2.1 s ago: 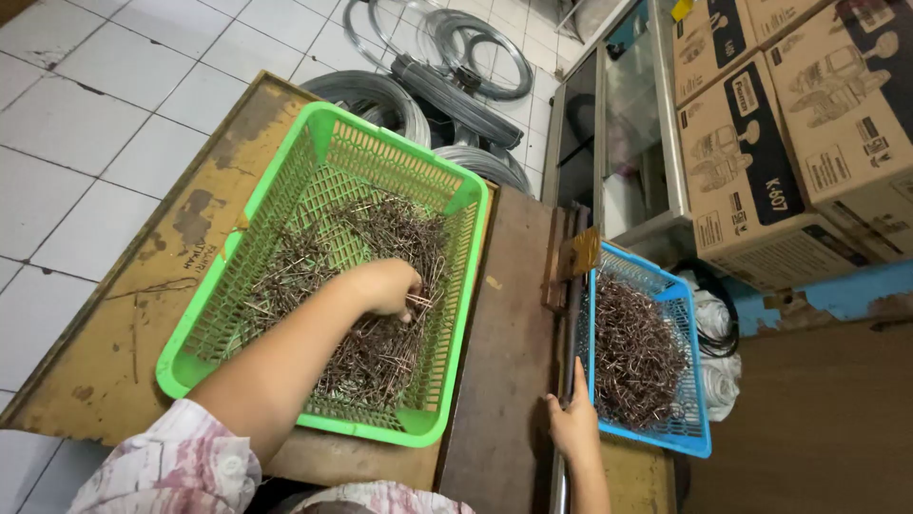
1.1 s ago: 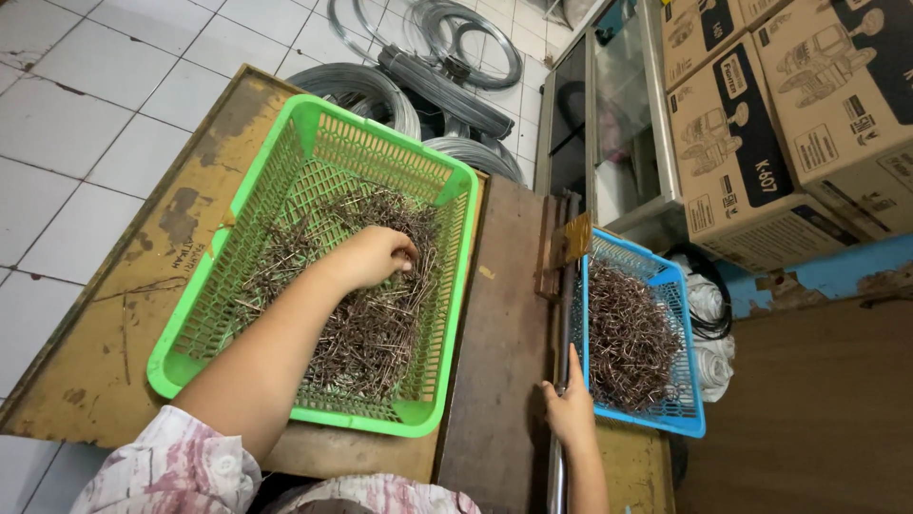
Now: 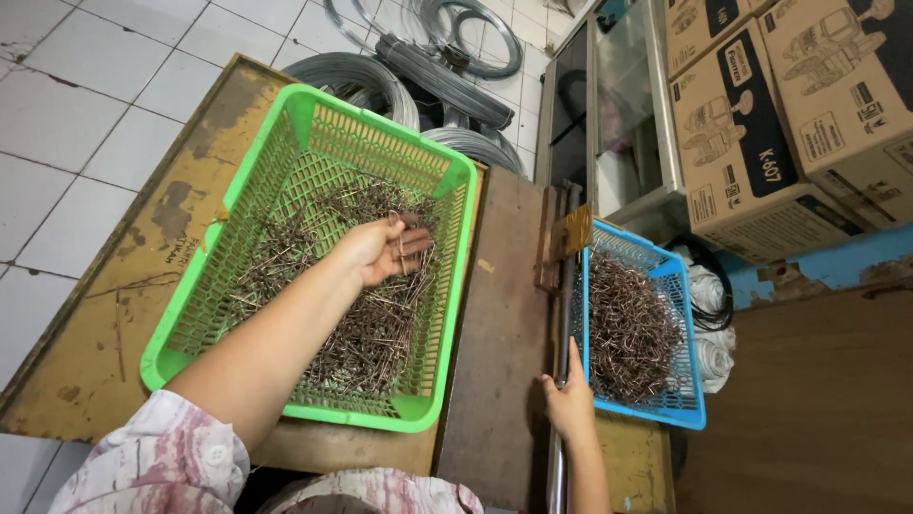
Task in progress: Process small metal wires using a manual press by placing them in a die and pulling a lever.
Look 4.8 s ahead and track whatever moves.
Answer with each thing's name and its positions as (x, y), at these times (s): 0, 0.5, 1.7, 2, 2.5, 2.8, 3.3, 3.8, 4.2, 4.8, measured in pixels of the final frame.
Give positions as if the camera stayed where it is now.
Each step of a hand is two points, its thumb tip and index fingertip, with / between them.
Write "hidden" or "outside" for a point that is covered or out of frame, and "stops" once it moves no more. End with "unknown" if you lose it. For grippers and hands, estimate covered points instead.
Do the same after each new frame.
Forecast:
steel press lever: (562, 351) (564, 351) (558, 348) (560, 348) (601, 370) (610, 374) (610, 374) (606, 375) (603, 375) (575, 373)
looped copper wire: (401, 254) (416, 239) (483, 247) (509, 256) (532, 240) (539, 243) (533, 244) (532, 247) (541, 247) (550, 253)
left hand: (398, 222)/(415, 219) (410, 241)/(418, 233) (460, 264)/(467, 260) (480, 268)/(494, 259) (509, 243)/(513, 242) (523, 246)/(526, 243) (512, 240)/(519, 241) (508, 245)/(518, 244) (526, 244)/(536, 243) (535, 249)/(544, 249)
right hand: (549, 383)/(573, 340) (550, 382)/(574, 340) (545, 381)/(571, 336) (544, 383)/(572, 339) (587, 380)/(607, 334) (592, 386)/(612, 332) (593, 386)/(613, 331) (592, 386)/(610, 334) (590, 389)/(608, 336) (561, 400)/(589, 351)

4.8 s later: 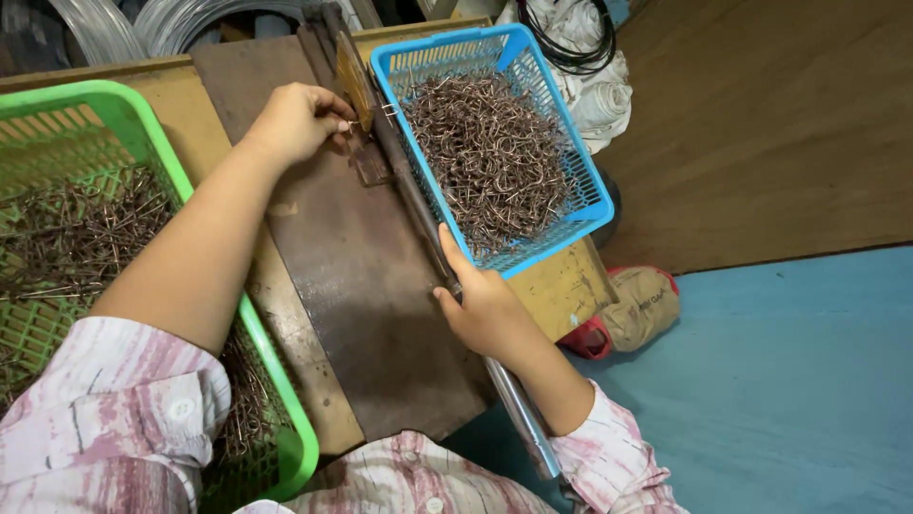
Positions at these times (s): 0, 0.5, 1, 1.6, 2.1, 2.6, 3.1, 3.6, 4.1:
steel press lever: (444, 260) (441, 258) (445, 259) (442, 250) (446, 255) (441, 255) (442, 258) (443, 261) (431, 245)
left hand: (339, 128)/(351, 120) (338, 129)/(352, 121) (332, 126)/(312, 72) (496, 208)/(488, 164) (490, 209)/(489, 166) (486, 216)/(487, 174) (486, 223)/(498, 162) (492, 228)/(503, 164) (341, 107)/(323, 95)
right hand: (445, 298)/(446, 226) (444, 296)/(443, 226) (443, 293)/(456, 236) (432, 285)/(447, 239) (435, 284)/(447, 238) (437, 279)/(448, 252) (442, 288)/(451, 262) (430, 292)/(447, 255) (426, 287)/(442, 224)

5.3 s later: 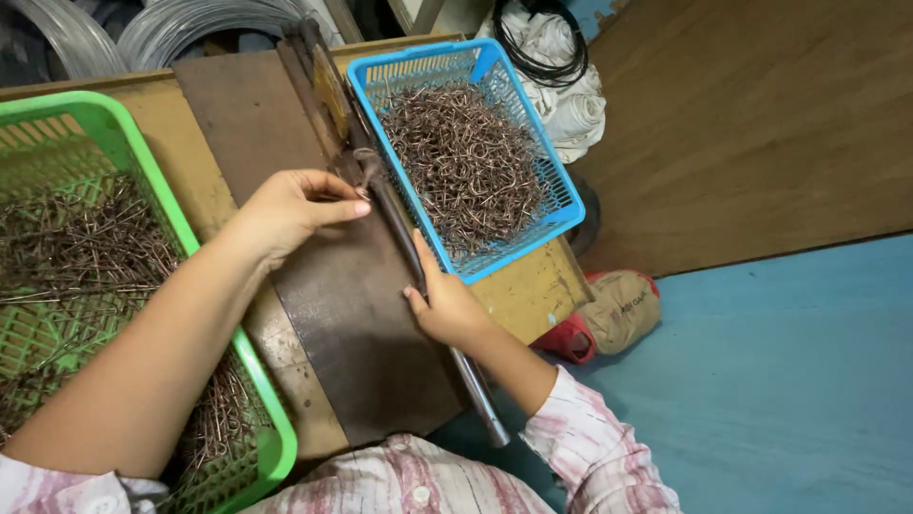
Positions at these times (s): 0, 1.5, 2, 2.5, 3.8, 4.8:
steel press lever: (408, 246) (435, 251) (433, 226) stops
left hand: (363, 214)/(353, 198) (328, 219)/(306, 170) (139, 211)/(65, 210) (231, 358)/(176, 301) (80, 292)/(69, 236) (85, 271)/(73, 204)
right hand: (409, 295)/(417, 231) (425, 283)/(434, 227) (433, 263)/(438, 208) (428, 267)/(429, 211) (425, 262)/(427, 214) (426, 258)/(429, 214)

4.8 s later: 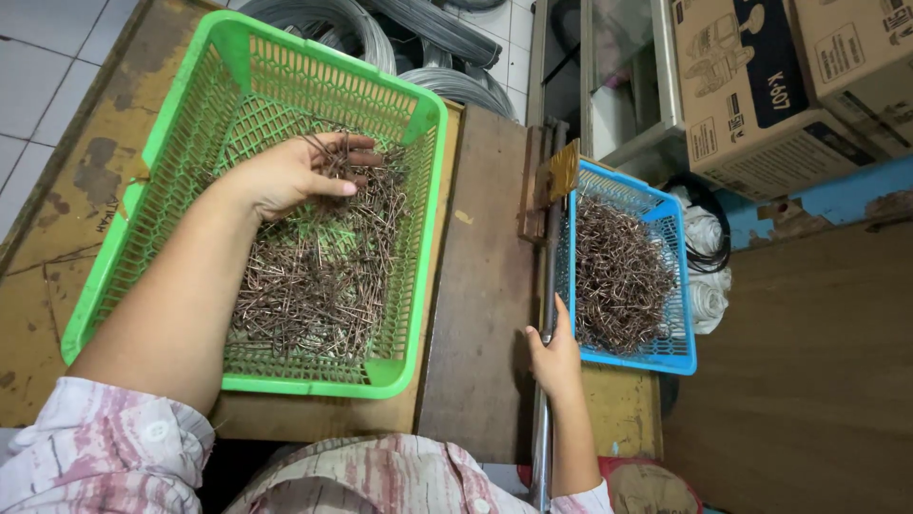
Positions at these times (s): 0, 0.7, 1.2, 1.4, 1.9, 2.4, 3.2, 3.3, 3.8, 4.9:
left hand: (350, 189)/(370, 146) (357, 159)/(358, 160) (358, 188)/(330, 150) (356, 220)/(364, 174) (351, 201)/(338, 168) (349, 204)/(343, 162) (363, 194)/(354, 138) (361, 197)/(357, 138) (367, 185)/(371, 151) (357, 197)/(362, 184)

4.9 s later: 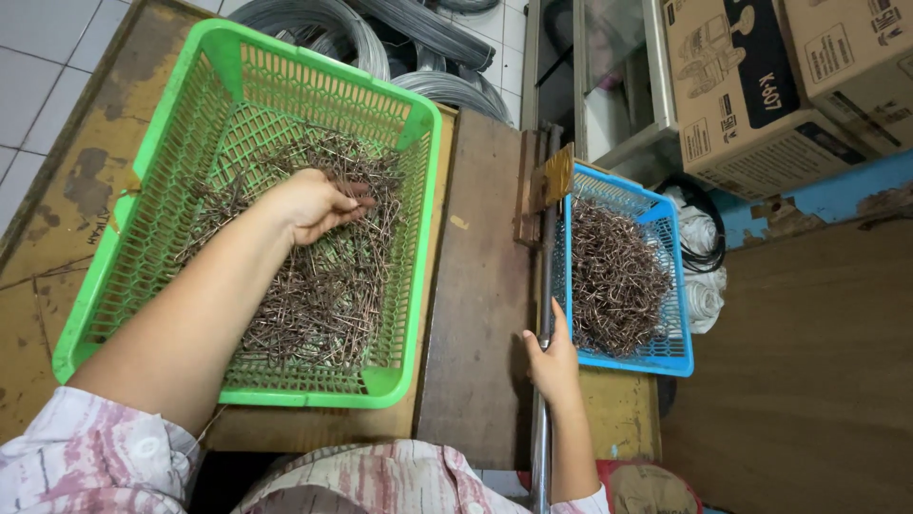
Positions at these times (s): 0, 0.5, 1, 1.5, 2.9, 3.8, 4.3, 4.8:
steel press lever: (546, 311) (544, 311) (544, 315) (588, 325) (574, 319) (570, 315) (568, 315) (557, 319)
looped copper wire: hidden (364, 203) (387, 199) (506, 199) (553, 203) (559, 204) (559, 201) (574, 207)
left hand: (349, 203)/(354, 191) (363, 206)/(375, 190) (381, 208)/(378, 194) (467, 208)/(473, 201) (519, 203)/(525, 195) (525, 202)/(532, 195) (525, 203)/(533, 195) (557, 189)/(568, 159)
right hand: (529, 335)/(550, 303) (529, 335)/(550, 302) (522, 342)/(554, 295) (567, 339)/(594, 281) (563, 349)/(584, 299) (557, 345)/(578, 298) (559, 346)/(577, 300) (546, 347)/(575, 310)

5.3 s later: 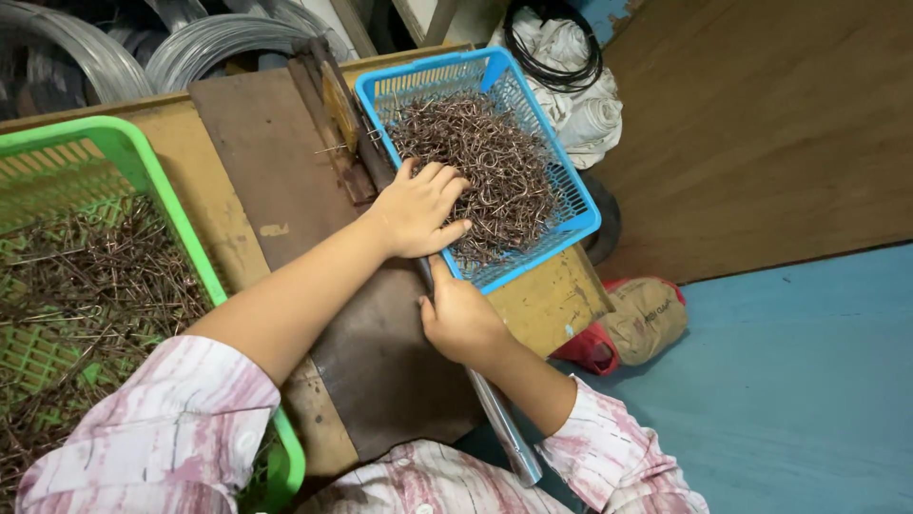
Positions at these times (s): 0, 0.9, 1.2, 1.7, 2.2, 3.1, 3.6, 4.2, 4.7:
looped copper wire: (340, 147) (340, 147) (340, 147) (340, 147) (340, 147) (350, 190) (366, 237) hidden hidden
left hand: (468, 228)/(462, 186) (453, 225)/(456, 186) (451, 230)/(460, 188) (458, 231)/(470, 172) (459, 221)/(458, 176) (338, 188)/(334, 184) (351, 259)/(340, 244) (418, 197)/(346, 70) (379, 300)/(342, 208)
right hand: (423, 301)/(433, 259) (425, 302)/(432, 261) (423, 305)/(430, 267) (427, 304)/(433, 267) (423, 303)/(437, 262) (423, 289)/(417, 207) (425, 314)/(427, 252) (425, 307)/(430, 248) (427, 309)/(434, 248)

